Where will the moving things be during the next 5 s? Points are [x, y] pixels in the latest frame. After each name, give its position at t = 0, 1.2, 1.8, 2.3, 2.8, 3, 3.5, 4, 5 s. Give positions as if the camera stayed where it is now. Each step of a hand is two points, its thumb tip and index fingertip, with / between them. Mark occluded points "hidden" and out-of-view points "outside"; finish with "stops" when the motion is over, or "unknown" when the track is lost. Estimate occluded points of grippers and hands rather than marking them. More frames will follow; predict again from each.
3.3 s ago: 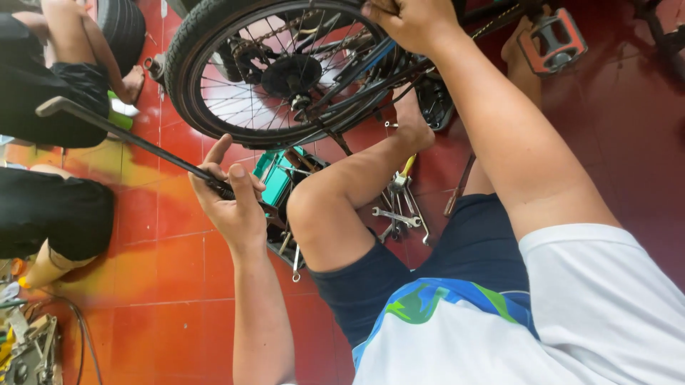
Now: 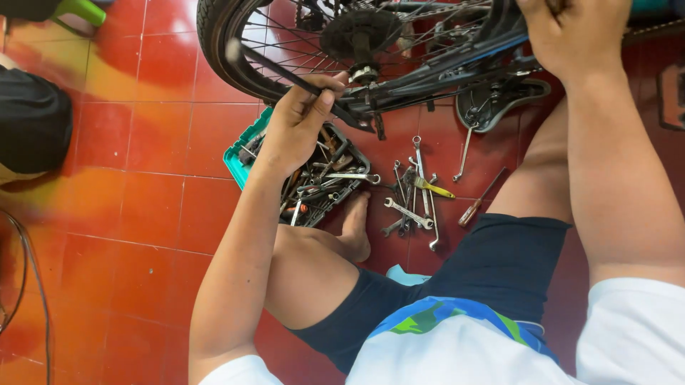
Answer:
black metal kickstand: [294, 79] [267, 112] [389, 36] [363, 34] [370, 50] [374, 55] [366, 50] [341, 45] [359, 88]
wooden-handled hammer: hidden [439, 128] [438, 127] [441, 133] [401, 62] [398, 64] [390, 68] [380, 77] [435, 216]
left hand: [331, 95]/[337, 86] [306, 104]/[310, 100] [383, 73]/[376, 39] [366, 66]/[364, 38] [369, 79]/[365, 58] [372, 82]/[366, 59] [367, 82]/[357, 57] [352, 81]/[346, 62] [356, 94]/[358, 82]
right hand: outside/[557, 19] [415, 136]/[410, 114] [409, 137]/[401, 125] [419, 131]/[416, 109] [392, 99]/[392, 89] [392, 97]/[391, 86] [389, 107]/[386, 95] [387, 107]/[383, 93] [426, 219]/[437, 219]

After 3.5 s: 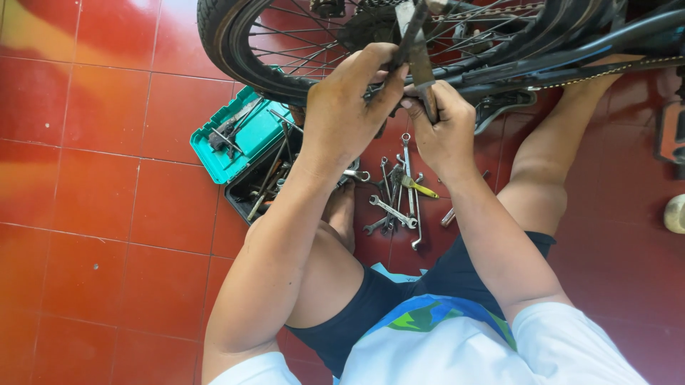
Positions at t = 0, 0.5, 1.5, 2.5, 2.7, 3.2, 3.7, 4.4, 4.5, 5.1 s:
black metal kickstand: [407, 45] [378, 34] [396, 88] [422, 77] [413, 72] [406, 92] [340, 104] [351, 134] [353, 137] [329, 121]
wooden-handled hammer: [421, 66] [407, 73] [414, 210] [406, 210] stops
left hand: [400, 80]/[397, 52] [382, 76]/[381, 54] [391, 94]/[396, 82] [397, 95]/[404, 69] [394, 92]/[400, 68] [389, 105]/[395, 77] [365, 114]/[376, 82] [384, 138]/[371, 92] [389, 140]/[376, 95] [361, 118]/[372, 92]
right hand: [405, 106]/[405, 92] [402, 105]/[402, 90] [406, 213]/[415, 213] [393, 114]/[414, 85] [398, 139]/[420, 108] [409, 100]/[411, 83] [408, 105]/[400, 77] [401, 108]/[406, 89] stops

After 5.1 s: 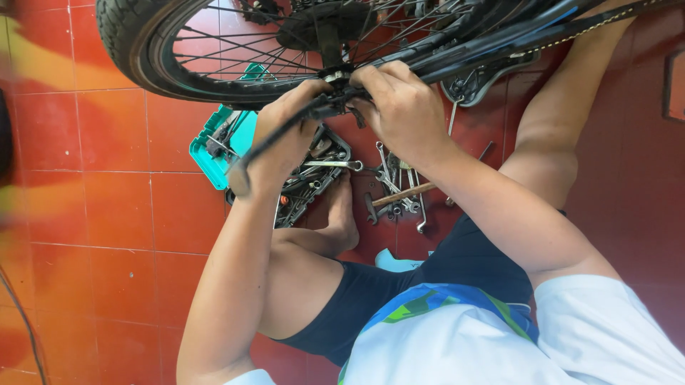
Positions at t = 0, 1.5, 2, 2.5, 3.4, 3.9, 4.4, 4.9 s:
black metal kickstand: [287, 126] [289, 170] [306, 180] [317, 184] [288, 126] [292, 105] [289, 103] [310, 85]
black bicycle with spoked wheel: [359, 27] [359, 27] [366, 27] [364, 22] [357, 12] stops
left hand: [321, 117]/[326, 89] [335, 112]/[337, 93] [332, 120]/[338, 96] [333, 119]/[336, 94] [325, 113]/[334, 84] [326, 106]/[333, 88] [323, 102]/[330, 90] [331, 96]/[334, 84]
right hand: [358, 104]/[357, 82] [436, 123]/[451, 114] [483, 27]/outside unknown

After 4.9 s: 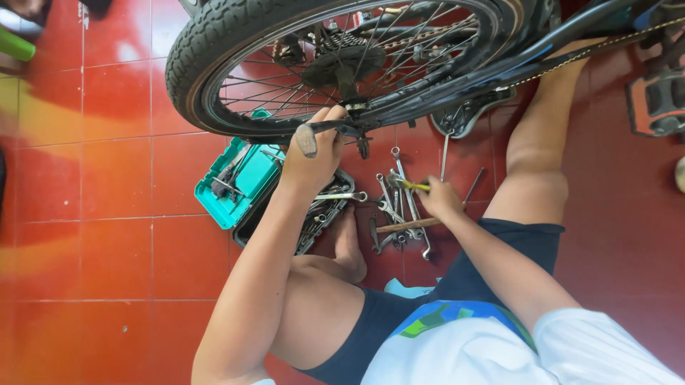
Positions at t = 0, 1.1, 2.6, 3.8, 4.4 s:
black metal kickstand: [324, 126] [349, 63] [349, 93] [350, 106] [343, 118]
yellow-handled paintbrush: [413, 186] [381, 151] [433, 138] [592, 104] [400, 160]
left hand: [342, 135]/[346, 125] [353, 127]/[348, 115] [356, 123]/[348, 115] [352, 129]/[355, 107] [351, 128]/[349, 110]
right hand: [419, 193]/[423, 186] [412, 154]/[406, 142] [446, 146]/[439, 132] [584, 128]/[587, 108] [408, 175]/[403, 170]

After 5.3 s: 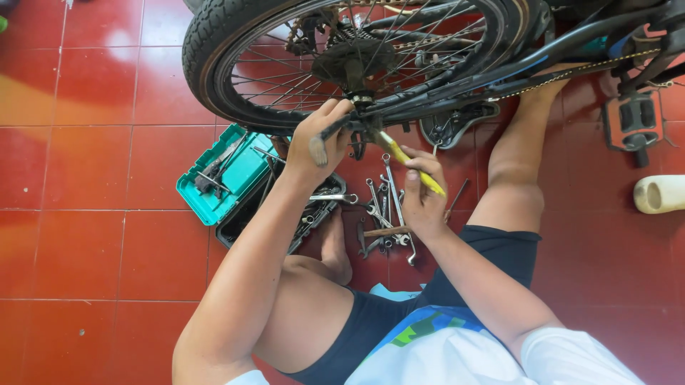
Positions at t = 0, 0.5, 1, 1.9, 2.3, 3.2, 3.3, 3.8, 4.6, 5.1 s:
black metal kickstand: [334, 127] [323, 126] [324, 128] [334, 130] [332, 136] [331, 146] [333, 144] [340, 146] [347, 141] [341, 128]
yellow-handled paintbrush: [402, 157] [373, 185] [389, 228] [379, 216] [379, 216] [379, 216] [379, 216] [379, 216] [411, 174] [429, 108]
left hand: [348, 124]/[351, 118] [344, 124]/[349, 120] [341, 126]/[350, 119] [344, 128]/[348, 120] [341, 134]/[348, 123] [341, 137]/[348, 121] [342, 142]/[349, 118] [344, 140]/[349, 119] [348, 132]/[348, 122] [344, 131]/[348, 116]
right hand: [416, 172]/[410, 164] [381, 177]/[376, 174] [391, 215]/[399, 218] [381, 203]/[380, 198] [382, 208]/[383, 203] [403, 231]/[399, 225] [408, 235]/[403, 224] [395, 225]/[387, 208] [428, 194]/[426, 177] [422, 153]/[433, 132]

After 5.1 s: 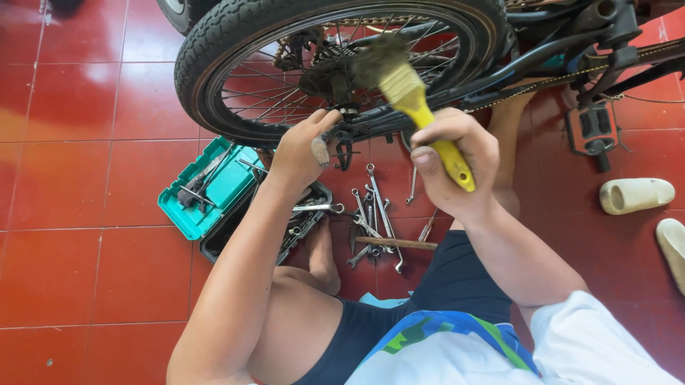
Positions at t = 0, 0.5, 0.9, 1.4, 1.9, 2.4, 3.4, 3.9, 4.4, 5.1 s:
black metal kickstand: [330, 137] [341, 136] [340, 140] [340, 134] [340, 134] [343, 132] [325, 145] [323, 145] [318, 141] [317, 140]
yellow-handled paintbrush: [415, 107] [474, 102] [381, 90] [373, 132] [341, 94] [325, 91] [364, 75] [381, 133] [381, 130] [370, 128]
right hand: [409, 151]/[419, 132] [490, 111]/[482, 102] [396, 141]/[386, 104] [387, 145]/[388, 121] [335, 88]/[343, 83] [333, 97]/[333, 74] [372, 86]/[370, 72] [392, 142]/[382, 128] [386, 136]/[379, 128] [383, 135]/[374, 128]

